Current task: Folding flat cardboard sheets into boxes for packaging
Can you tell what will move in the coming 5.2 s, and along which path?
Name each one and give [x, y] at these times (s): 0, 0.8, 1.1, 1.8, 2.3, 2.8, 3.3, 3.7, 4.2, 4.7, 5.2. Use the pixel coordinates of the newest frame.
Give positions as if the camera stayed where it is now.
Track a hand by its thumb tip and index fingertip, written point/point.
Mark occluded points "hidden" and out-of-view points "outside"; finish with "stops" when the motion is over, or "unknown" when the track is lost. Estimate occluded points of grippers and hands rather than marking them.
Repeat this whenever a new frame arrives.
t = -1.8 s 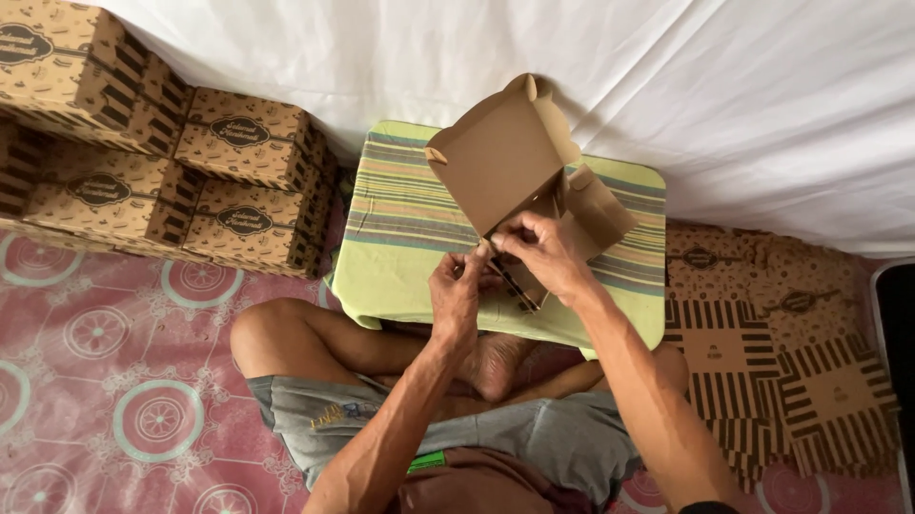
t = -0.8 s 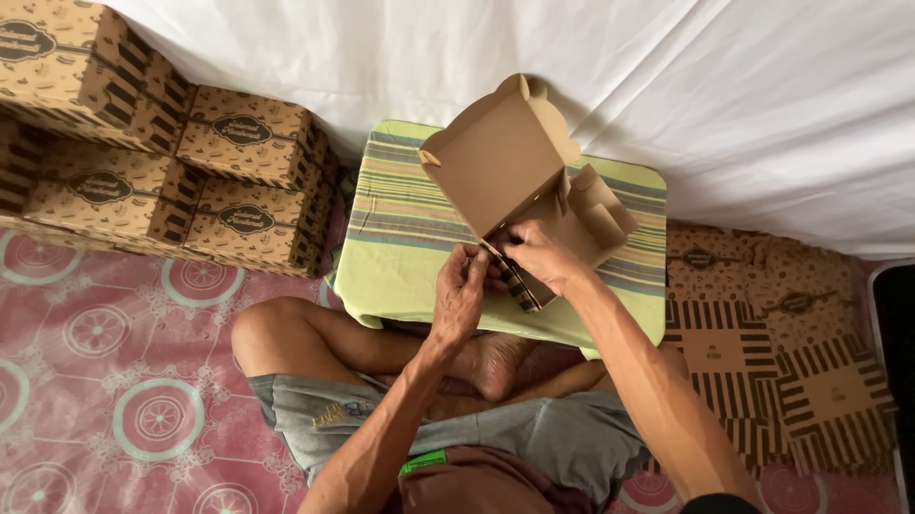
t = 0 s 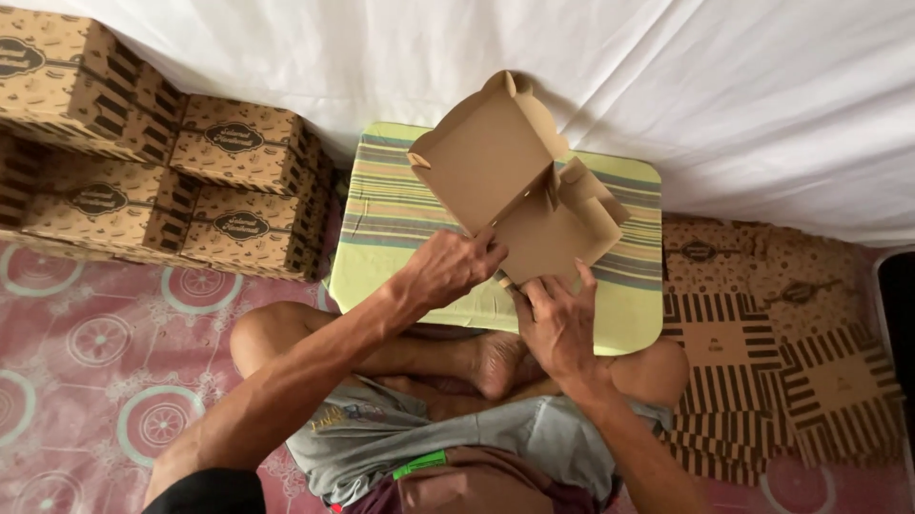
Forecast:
brown cardboard box with lid: [518, 193] [515, 192] [517, 193] [507, 194] [482, 188] [484, 200] [486, 208] [489, 204] [485, 201] stops
left hand: [472, 252]/[496, 247] [471, 248]/[486, 249] [469, 246]/[489, 244] [437, 236]/[450, 238] [474, 251]/[475, 250] [526, 285]/[503, 292] [524, 295]/[503, 308] [508, 293]/[495, 302] [504, 291]/[493, 302] [508, 290]/[493, 298] [508, 289]/[507, 293]
right hand: [513, 292]/[525, 296] [515, 287]/[527, 297] [516, 292]/[530, 301] [532, 312]/[540, 292] [566, 260]/[565, 266] [542, 290]/[536, 295] [539, 297]/[531, 303] [532, 297]/[523, 301] [526, 296]/[520, 301] [519, 296]/[518, 301] [531, 299]/[520, 307]

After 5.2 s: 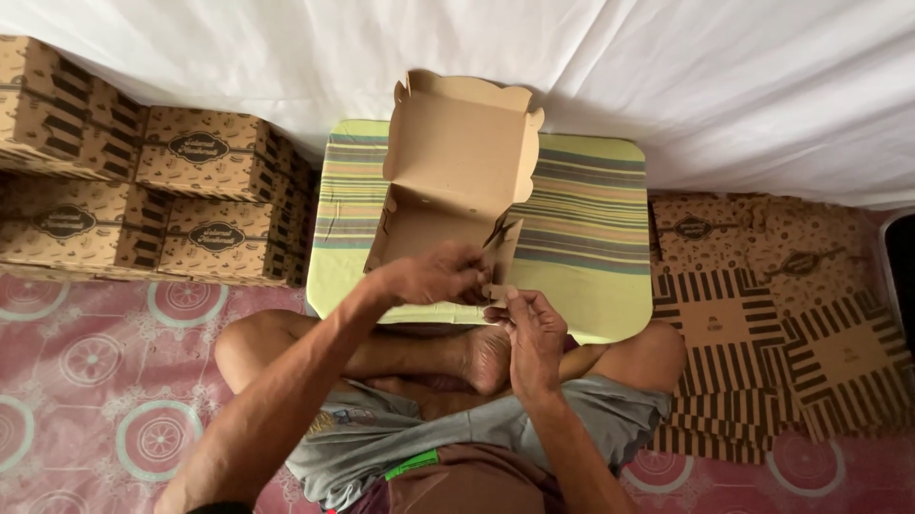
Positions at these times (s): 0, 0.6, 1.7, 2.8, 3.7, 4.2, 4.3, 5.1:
left hand: [485, 283]/[487, 287] [488, 298]/[483, 300] [477, 271]/[467, 283] [491, 235]/[484, 240] [493, 235]/[487, 234] [491, 235]/[490, 234] [492, 235]/[490, 235] [494, 228]/[489, 233]
right hand: [511, 291]/[501, 301] [501, 297]/[495, 303] [497, 294]/[513, 321] [519, 248]/[515, 249] [514, 235]/[518, 244] [511, 234]/[512, 242] [509, 234]/[512, 242] [520, 230]/[505, 248]

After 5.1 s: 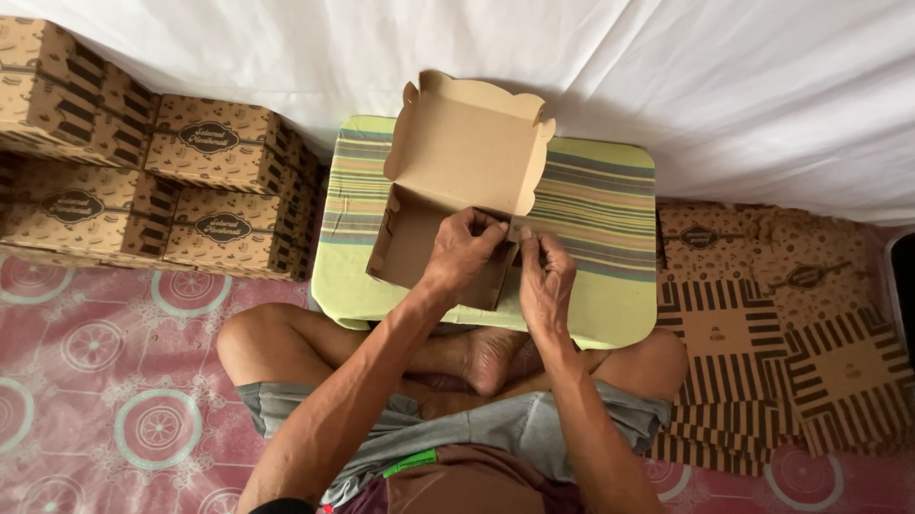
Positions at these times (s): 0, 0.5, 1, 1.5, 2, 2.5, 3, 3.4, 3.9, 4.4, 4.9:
brown cardboard box with lid: [459, 193] [460, 193] [458, 195] [459, 195] [456, 194] [486, 192] [496, 191] stops
left hand: [504, 227]/[498, 231] [501, 233]/[500, 236] [494, 236]/[488, 238] [487, 241]/[485, 243] [478, 285]/[476, 282] [443, 278]/[444, 287] [438, 272]/[439, 280] [452, 264]/[444, 277] [439, 271]/[425, 278] [435, 275]/[422, 281] [436, 281]/[422, 287]
right hand: [531, 230]/[515, 247] [530, 231]/[512, 248] [527, 239]/[511, 254] [513, 254]/[506, 242] [519, 248]/[493, 242] [519, 264]/[486, 247] [511, 271]/[488, 263] [506, 274]/[487, 266] [504, 275]/[489, 268] [511, 276]/[492, 267] [523, 275]/[492, 254]

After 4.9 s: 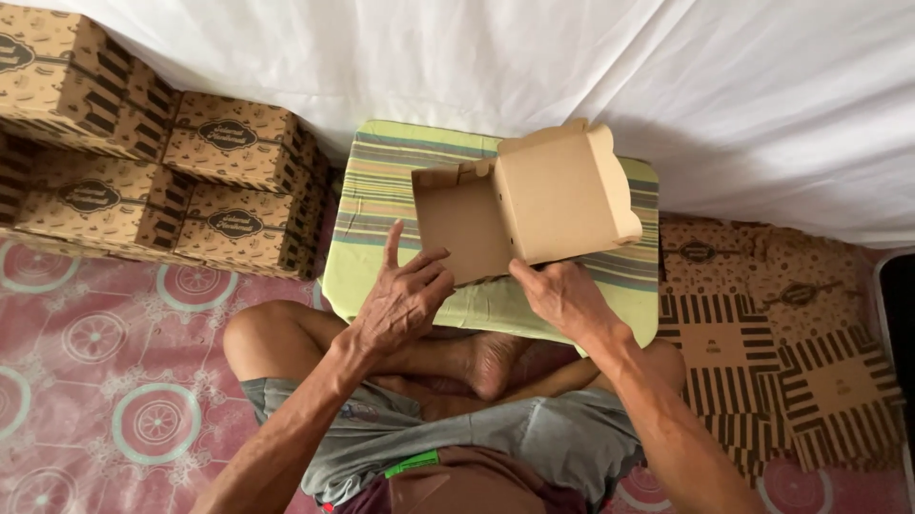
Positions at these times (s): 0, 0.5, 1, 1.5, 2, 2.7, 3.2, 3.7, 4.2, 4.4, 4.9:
brown cardboard box with lid: [519, 203] [521, 207] [524, 206] [505, 219] [508, 214] [508, 208] [506, 201] [512, 205] [504, 241] [506, 256] [525, 238]
left hand: [454, 282]/[440, 288] [462, 276]/[449, 282] [463, 276]/[450, 286] [497, 323]/[492, 307] [416, 284]/[410, 250] [458, 308]/[440, 267] [428, 283]/[414, 242] [458, 147]/[440, 129] [433, 209]/[446, 172] [433, 236]/[445, 190] [452, 250]/[459, 215]
right hand: [535, 282]/[506, 260] [515, 285]/[509, 279] [525, 288]/[511, 277] [565, 278]/[540, 257] [503, 345]/[543, 293] [543, 307]/[566, 278] [591, 279]/[604, 254] [580, 191]/[601, 160] [577, 236]/[589, 210] [555, 279]/[587, 252] [576, 267]/[605, 245]

